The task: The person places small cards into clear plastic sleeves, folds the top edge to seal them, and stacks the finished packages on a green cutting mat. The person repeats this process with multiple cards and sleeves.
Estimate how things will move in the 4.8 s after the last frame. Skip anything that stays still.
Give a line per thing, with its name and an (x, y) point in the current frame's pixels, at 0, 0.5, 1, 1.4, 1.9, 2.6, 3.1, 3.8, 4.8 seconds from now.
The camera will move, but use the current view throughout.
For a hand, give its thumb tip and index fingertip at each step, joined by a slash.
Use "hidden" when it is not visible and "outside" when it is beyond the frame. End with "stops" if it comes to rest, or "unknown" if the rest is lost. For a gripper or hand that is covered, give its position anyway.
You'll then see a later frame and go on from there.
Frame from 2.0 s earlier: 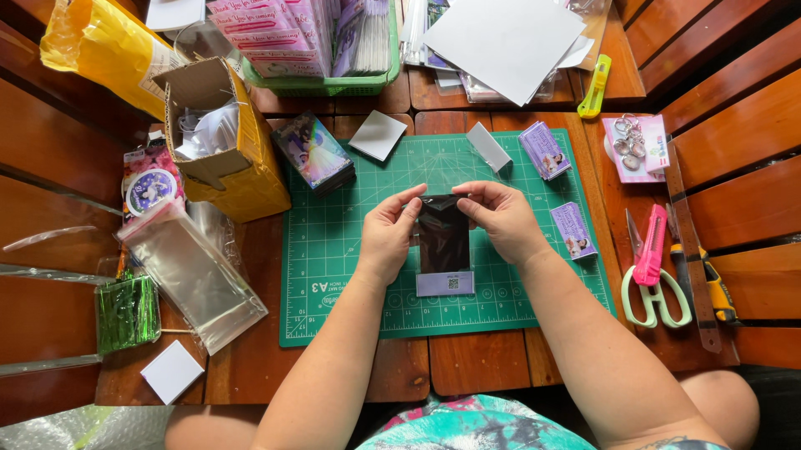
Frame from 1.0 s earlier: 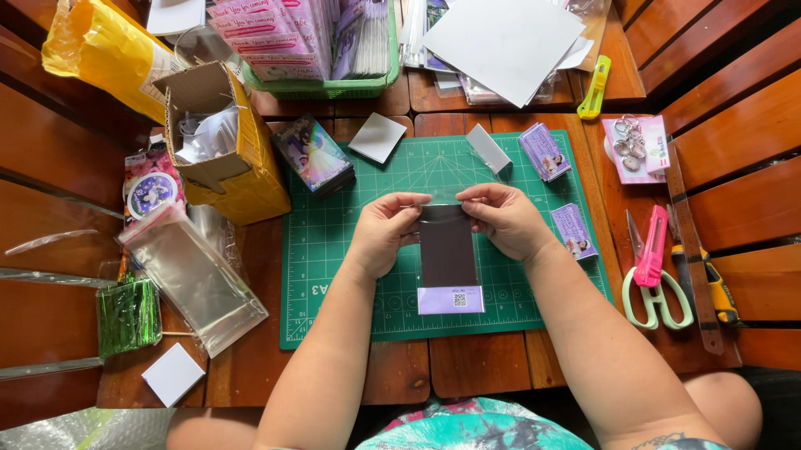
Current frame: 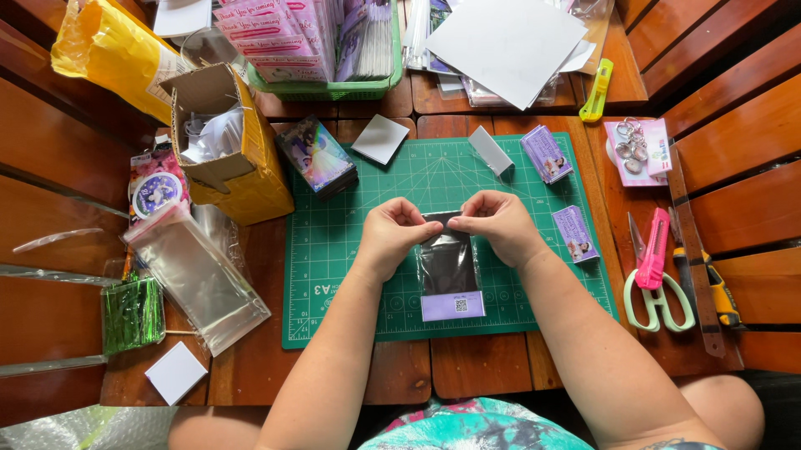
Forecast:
sleeved photo card with purple header: (449, 266) (444, 253) (445, 245) (442, 239) (443, 250) (436, 207) (442, 212) (443, 230) (450, 234)
left hand: (445, 227)/(428, 223) (435, 223)/(420, 187) (443, 232)/(438, 206) (432, 225)/(415, 179) (423, 200)/(426, 200) (426, 195)/(443, 209) (445, 224)/(437, 217) (434, 200)/(430, 209) (466, 237)/(452, 227)
right hand: (450, 226)/(463, 219) (460, 220)/(464, 207) (437, 213)/(441, 195) (452, 213)/(448, 211) (449, 199)/(446, 198) (450, 248)/(441, 238) (455, 220)/(459, 216) (463, 230)/(466, 221) (474, 211)/(472, 208)

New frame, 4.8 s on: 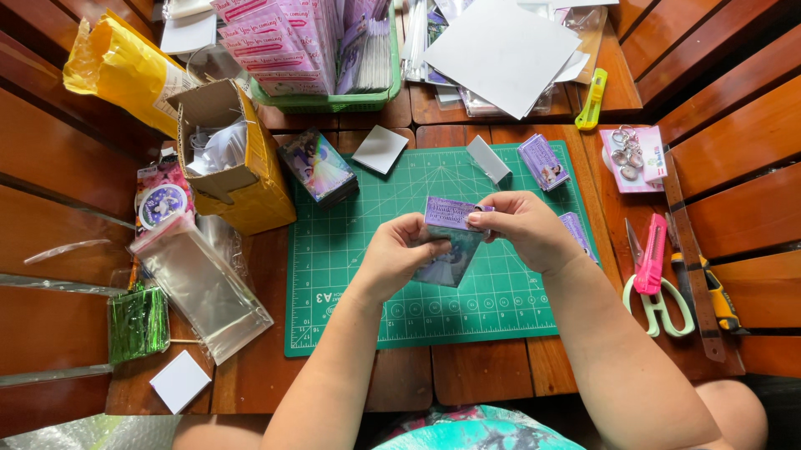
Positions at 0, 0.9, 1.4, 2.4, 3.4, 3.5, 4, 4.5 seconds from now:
sleeved photo card with purple header: (449, 241) (410, 70) (350, 54) (341, 54) hidden hidden hidden hidden
clear plastic sleeve: hidden hidden hidden hidden (212, 287) (209, 285) (267, 229) (405, 231)
left hand: (465, 244)/(451, 235) (427, 216)/(415, 200) (425, 215)/(417, 201) (427, 223)/(427, 221) (183, 265)/(137, 268) (173, 272)/(135, 272) (255, 229)/(255, 220) (362, 220)/(348, 206)
right hand: (473, 218)/(471, 216) (430, 88)/(445, 50) (360, 64)/(358, 58) (493, 278)/(490, 273) (487, 286)/(483, 284) (487, 286)/(483, 284) (431, 300)/(433, 235) (464, 258)/(469, 216)

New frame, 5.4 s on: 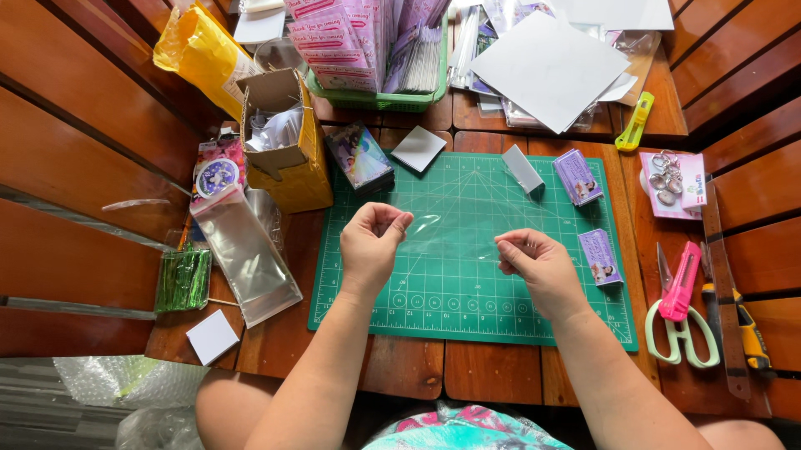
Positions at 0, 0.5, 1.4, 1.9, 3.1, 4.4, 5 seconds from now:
clear plastic sleeve: (448, 236) (457, 241) (454, 229) (462, 226) stops
left hand: (411, 215)/(404, 215) (416, 220)/(424, 225) (470, 248)/(462, 226) (472, 250)/(465, 225) (477, 252)/(471, 226) (478, 252)/(472, 222) (474, 254)/(470, 232)
right hand: (500, 244)/(499, 238) (506, 245)/(504, 238) (496, 231)/(509, 212) (494, 267)/(495, 238) (506, 259)/(525, 224) (562, 242)/(570, 213) (601, 290)/(585, 233)

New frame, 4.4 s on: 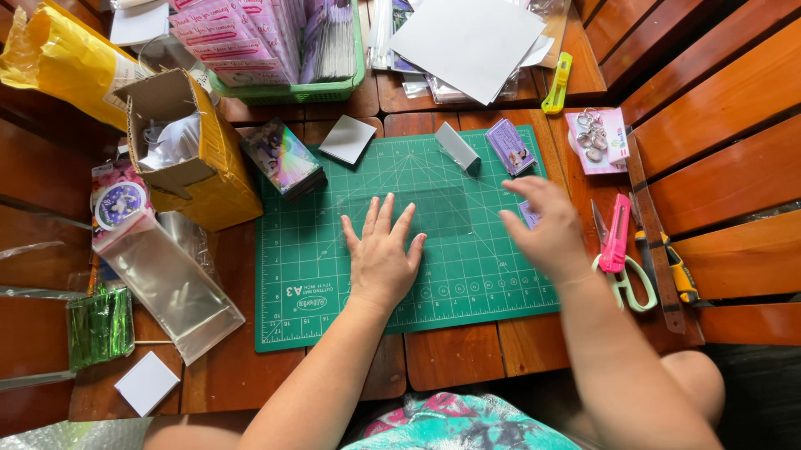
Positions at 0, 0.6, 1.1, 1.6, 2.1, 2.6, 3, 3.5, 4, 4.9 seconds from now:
folded purple header card: (529, 215) (532, 221) (503, 206) (413, 229) (434, 243) (442, 241) (453, 241) (466, 239) stops
left hand: (424, 237)/(413, 207) (421, 240)/(413, 217) (417, 242)/(411, 223) (415, 214)/(420, 211) (432, 216)/(429, 211) (432, 218)/(433, 213) (437, 219)/(438, 215) (446, 216)/(448, 213) stops
right hand: (502, 214)/(505, 184) (545, 255)/(523, 202) (497, 237)/(497, 187) (411, 278)/(414, 186) (430, 217)/(432, 208) (429, 212)/(432, 210) (433, 216)/(435, 212) (445, 212)/(448, 208) stops

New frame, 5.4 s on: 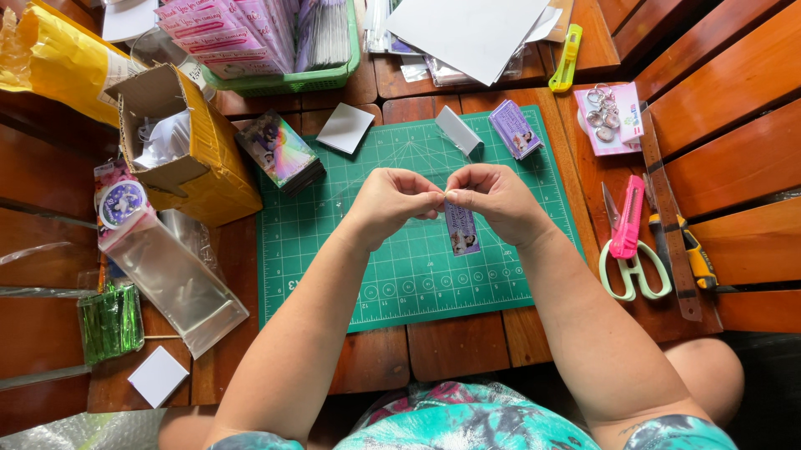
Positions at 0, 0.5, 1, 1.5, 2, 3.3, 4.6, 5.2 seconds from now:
folded purple header card: (462, 226) (463, 228) (461, 229) (464, 231) (459, 220) (461, 220) (448, 211) (440, 217)
left hand: (445, 201)/(444, 197) (442, 197)/(443, 198) (442, 197)/(443, 198) (441, 202)/(444, 203) (438, 191)/(439, 192) (437, 199)/(434, 200) (443, 206)/(443, 208) (452, 219)/(447, 202)
right hand: (442, 198)/(445, 193) (445, 196)/(447, 190) (443, 198)/(445, 191) (444, 201)/(445, 195) (440, 187)/(453, 173) (439, 196)/(446, 192) (469, 182)/(471, 185) (450, 215)/(445, 185)

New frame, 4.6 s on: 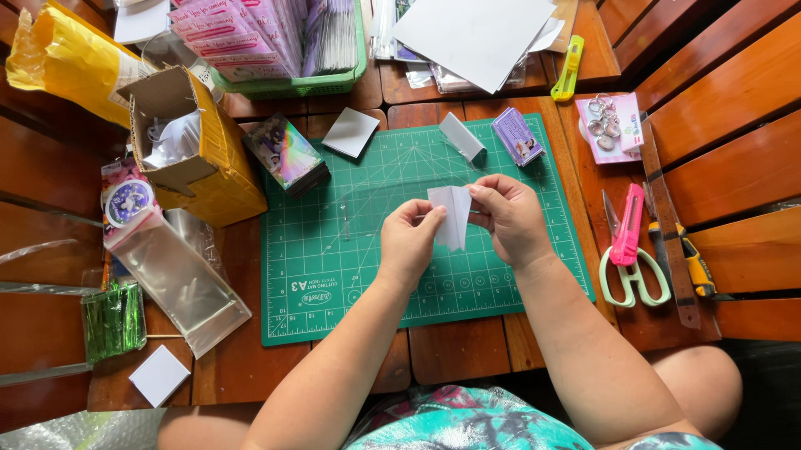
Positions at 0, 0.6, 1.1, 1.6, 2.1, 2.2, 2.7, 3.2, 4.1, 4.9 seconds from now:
folded purple header card: (451, 215) (443, 221) (500, 206) (537, 220) (534, 221) (534, 220) (531, 222) (530, 223) (471, 196) (469, 199)
left hand: (446, 211)/(445, 212) (454, 223)/(449, 206) (450, 216)/(446, 213) (457, 221)/(458, 194) (456, 222)/(458, 193) (457, 222)/(458, 194) (456, 221)/(449, 189) (438, 215)/(445, 186) (442, 218)/(442, 190) (448, 217)/(442, 189)
right hand: (471, 187)/(474, 190) (452, 219)/(448, 190) (507, 196)/(511, 180) (542, 211)/(546, 198) (535, 211)/(537, 199) (535, 211)/(537, 199) (534, 212)/(537, 202) (532, 212)/(534, 203) (465, 194)/(461, 177) (465, 194)/(460, 178)

